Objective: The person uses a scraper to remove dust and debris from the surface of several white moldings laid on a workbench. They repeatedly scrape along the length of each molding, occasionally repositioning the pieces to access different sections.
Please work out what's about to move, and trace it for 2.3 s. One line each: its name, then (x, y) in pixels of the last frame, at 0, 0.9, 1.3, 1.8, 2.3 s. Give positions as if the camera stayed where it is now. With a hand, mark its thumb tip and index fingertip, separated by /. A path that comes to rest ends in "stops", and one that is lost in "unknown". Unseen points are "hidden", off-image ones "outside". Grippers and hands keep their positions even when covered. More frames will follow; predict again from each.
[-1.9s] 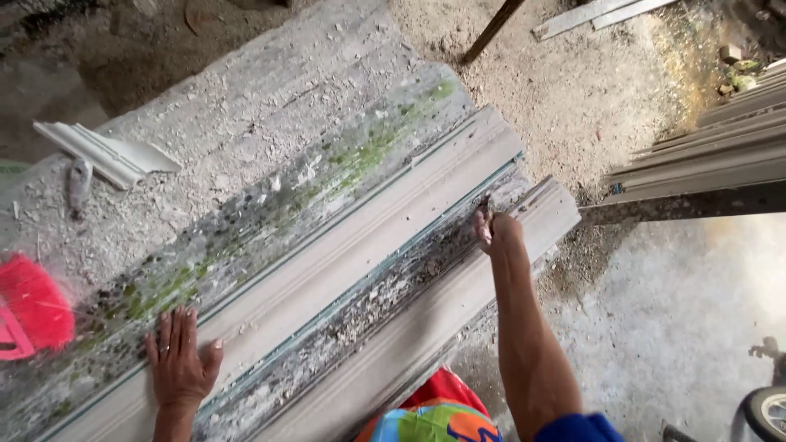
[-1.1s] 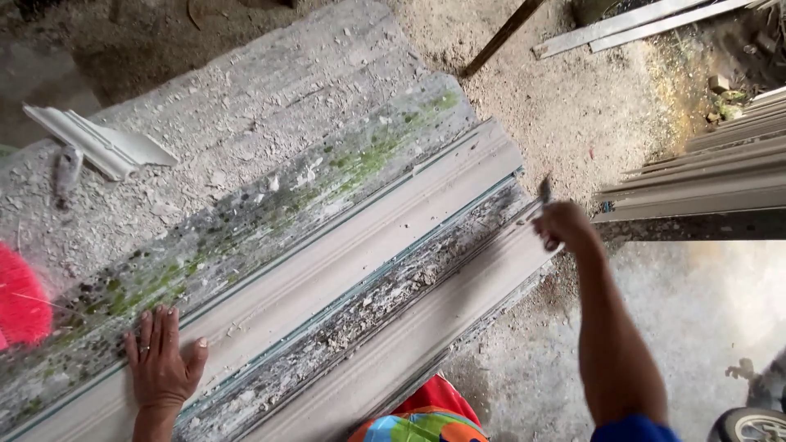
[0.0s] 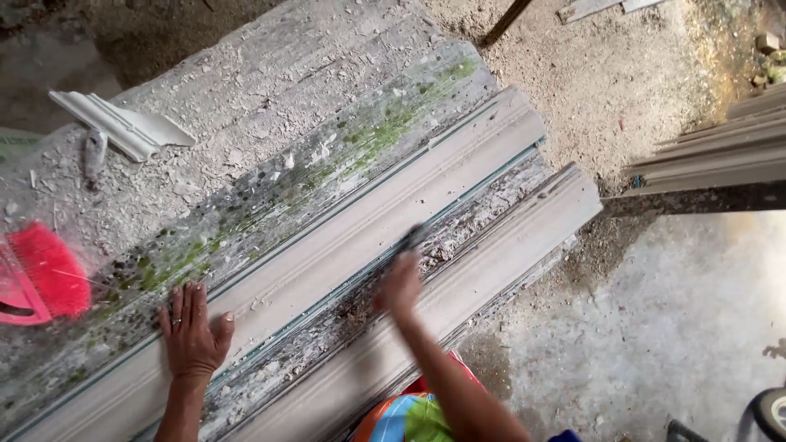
metal scraper with wooden handle: (404, 249) (534, 163) (551, 179) (400, 253) (611, 115)
left hand: (229, 319)/(200, 284) (227, 317)/(200, 283) (228, 315)/(199, 284) (227, 317)/(198, 288) (208, 336)/(168, 334)
right hand: (411, 259)/(407, 255) (522, 185)/(530, 174) (548, 195)/(535, 193) (400, 250)/(401, 251) (606, 102)/(594, 141)

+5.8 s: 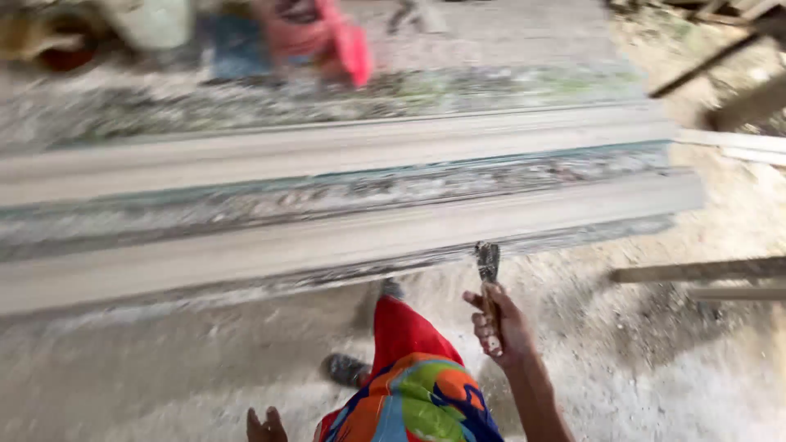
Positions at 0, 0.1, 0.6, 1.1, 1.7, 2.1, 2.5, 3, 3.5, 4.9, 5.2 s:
metal scraper with wooden handle: (489, 289) (515, 286) (674, 171) (680, 148) (638, 162) (672, 164) (709, 162) (696, 146) (692, 146) (677, 102) (604, 103)
left hand: (269, 401)/(247, 405) (311, 378)/(284, 369) (507, 234)/(502, 220) (515, 226)/(509, 215) (494, 198)/(489, 189) (519, 171)/(513, 157) (615, 136)/(610, 116) (666, 142)/(636, 110) (664, 142)/(634, 110) (590, 128)/(579, 113) (529, 125)/(509, 129)
right hand: (489, 288)/(489, 294) (523, 288)/(511, 290) (672, 170)/(671, 166) (677, 134)/(673, 163) (645, 165)/(635, 164) (673, 177)/(674, 179) (713, 163)/(705, 173) (708, 143)/(685, 153) (699, 138)/(676, 152) (685, 111)/(676, 108) (618, 113)/(606, 112)

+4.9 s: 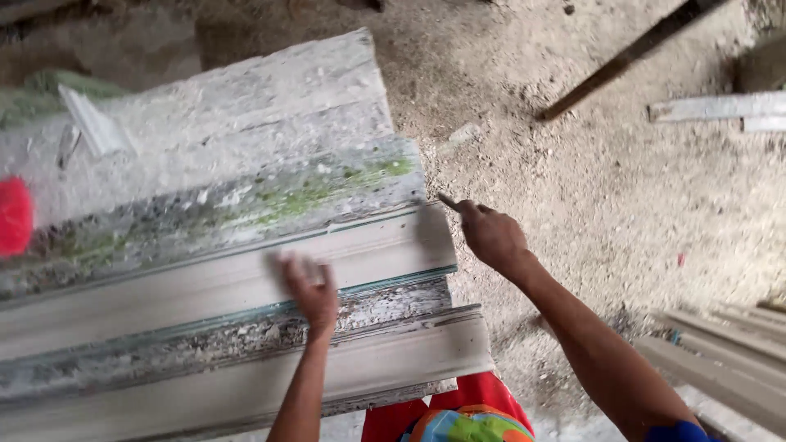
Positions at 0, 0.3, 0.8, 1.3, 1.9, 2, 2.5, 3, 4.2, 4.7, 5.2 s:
metal scraper with wooden handle: (459, 207) (343, 222) (464, 172) (397, 147) (414, 191) (419, 195) (517, 222) (413, 207) (234, 246) (80, 279) outside
left hand: (324, 262)/(294, 251) (235, 269)/(201, 282) (233, 268)/(205, 278) (236, 267)/(204, 276) (231, 269)/(207, 275) (230, 269)/(208, 275) (233, 274)/(208, 281) (194, 290)/(174, 305) (223, 284)/(189, 305) (175, 322)/(136, 330) outside
right hand: (465, 225)/(462, 214) (356, 240)/(352, 232) (461, 165)/(471, 138) (396, 124)/(386, 151) (408, 192)/(415, 201) (401, 191)/(423, 184) (545, 243)/(505, 213) (412, 208)/(411, 201) (225, 248)/(243, 237) (70, 286)/(94, 271) outside

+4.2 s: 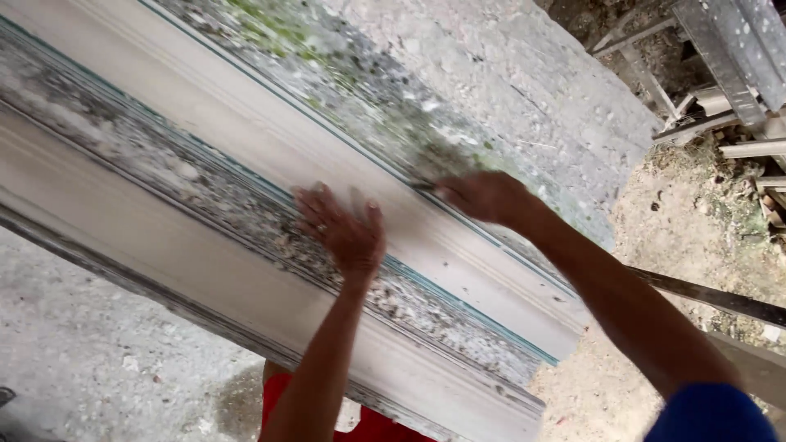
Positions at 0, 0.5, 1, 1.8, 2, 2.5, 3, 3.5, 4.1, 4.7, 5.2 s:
metal scraper with wooden handle: (436, 188) (226, 41) outside outside outside outside outside outside outside outside outside
left hand: (374, 203)/(321, 187) (322, 206)/(270, 172) outside outside outside outside outside outside outside outside outside
right hand: (441, 188)/(440, 183) (219, 41)/(242, 46) outside outside outside outside outside outside outside outside outside

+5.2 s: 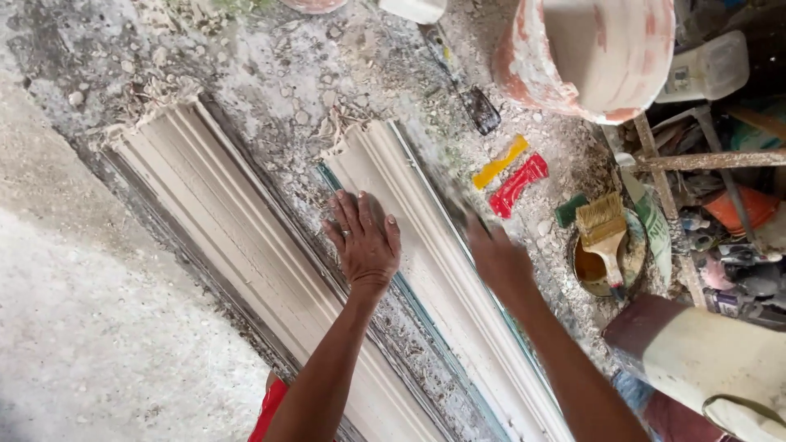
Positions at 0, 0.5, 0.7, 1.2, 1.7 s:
metal scraper with wooden handle: (469, 219) (423, 142) (495, 282) (423, 90) outside
left hand: (392, 213)/(362, 191) (386, 217)/(358, 194) (389, 215)/(367, 192) (391, 216)/(365, 194) (307, 316)/(299, 300)
right hand: (470, 237)/(470, 213) (426, 148)/(427, 149) (499, 291)/(497, 276) (430, 98)/(427, 93) outside

